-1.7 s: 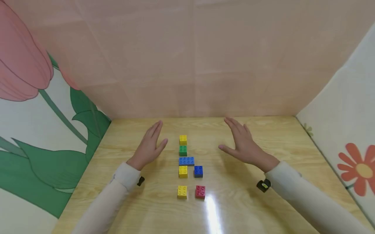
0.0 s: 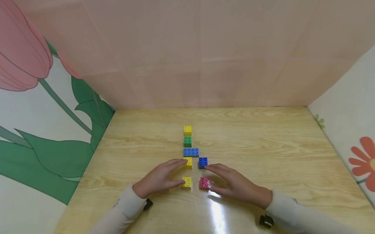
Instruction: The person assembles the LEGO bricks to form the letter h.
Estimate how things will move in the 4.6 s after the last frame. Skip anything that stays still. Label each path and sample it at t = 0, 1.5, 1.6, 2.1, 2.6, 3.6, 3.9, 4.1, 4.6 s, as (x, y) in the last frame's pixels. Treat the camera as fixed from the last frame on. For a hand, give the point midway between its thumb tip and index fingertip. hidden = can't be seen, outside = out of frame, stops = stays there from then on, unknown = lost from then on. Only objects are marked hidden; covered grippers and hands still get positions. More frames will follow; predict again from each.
red square LEGO brick: (204, 183) (205, 182) (205, 182) (206, 178) (201, 174) (193, 175) stops
left hand: (193, 172) (192, 182) (193, 181) (195, 179) stops
right hand: (214, 178) (214, 182) (215, 182) (215, 178) (211, 175) (202, 177) stops

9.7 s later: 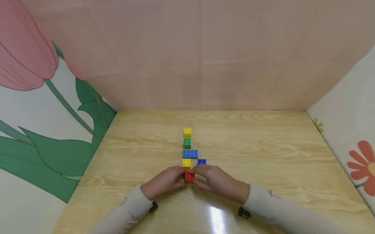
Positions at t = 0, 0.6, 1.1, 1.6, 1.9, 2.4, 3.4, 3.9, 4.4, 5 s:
red square LEGO brick: (189, 176) (190, 177) (188, 176) (181, 176) (172, 174) (164, 170) (158, 165) stops
yellow square LEGO brick: hidden hidden (189, 184) (182, 183) (174, 182) (166, 178) (160, 173) stops
left hand: (197, 179) (196, 179) (195, 180) (187, 180) (178, 179) (170, 175) (163, 171) (164, 170) (165, 167) (171, 160)
right hand: (198, 179) (198, 178) (201, 174) (208, 164) (212, 160) (214, 159) (212, 161) stops

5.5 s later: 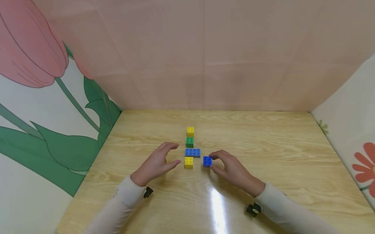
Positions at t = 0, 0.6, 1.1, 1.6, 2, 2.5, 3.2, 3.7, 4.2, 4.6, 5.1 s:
yellow square LEGO brick: (189, 162) (189, 162) (189, 162) (190, 164) (191, 164) (194, 165) (197, 166) (199, 169) stops
dark blue square LEGO brick: (207, 161) (206, 161) (206, 162) (205, 162) (205, 162) (205, 162) (201, 160) stops
left hand: (186, 154) (198, 159) (196, 160) (196, 163) (196, 164) (200, 165) (203, 165) stops
right hand: (216, 162) (215, 162) (215, 163) (214, 163) (214, 163) (213, 162) (210, 161) stops

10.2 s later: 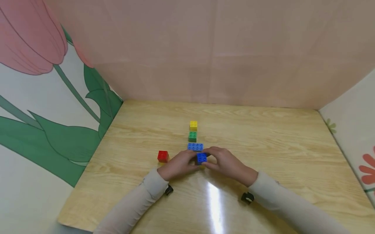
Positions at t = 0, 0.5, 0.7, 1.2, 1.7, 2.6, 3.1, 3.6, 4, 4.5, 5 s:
red square LEGO brick: (163, 156) (163, 156) (163, 156) (163, 156) (163, 156) (163, 156) (163, 157) (164, 156) (169, 155) (175, 152) (182, 152)
yellow square LEGO brick: (163, 163) (163, 163) (163, 163) (163, 163) (163, 163) (163, 163) (165, 164) (167, 165) (171, 163) (177, 160) (183, 160)
long light blue LEGO brick: (195, 147) (195, 147) (195, 147) (195, 147) (195, 147) (195, 147) (195, 147) (195, 148) (200, 146) (209, 144) (213, 144)
left hand: (210, 163) (210, 163) (210, 163) (208, 163) (204, 159) (171, 155) (170, 156) (172, 158) (177, 157) (183, 153) (190, 154)
right hand: (208, 159) (209, 158) (210, 157) (212, 150) (216, 145) (210, 147) (208, 147) (208, 147) (212, 145) (221, 145) (226, 146)

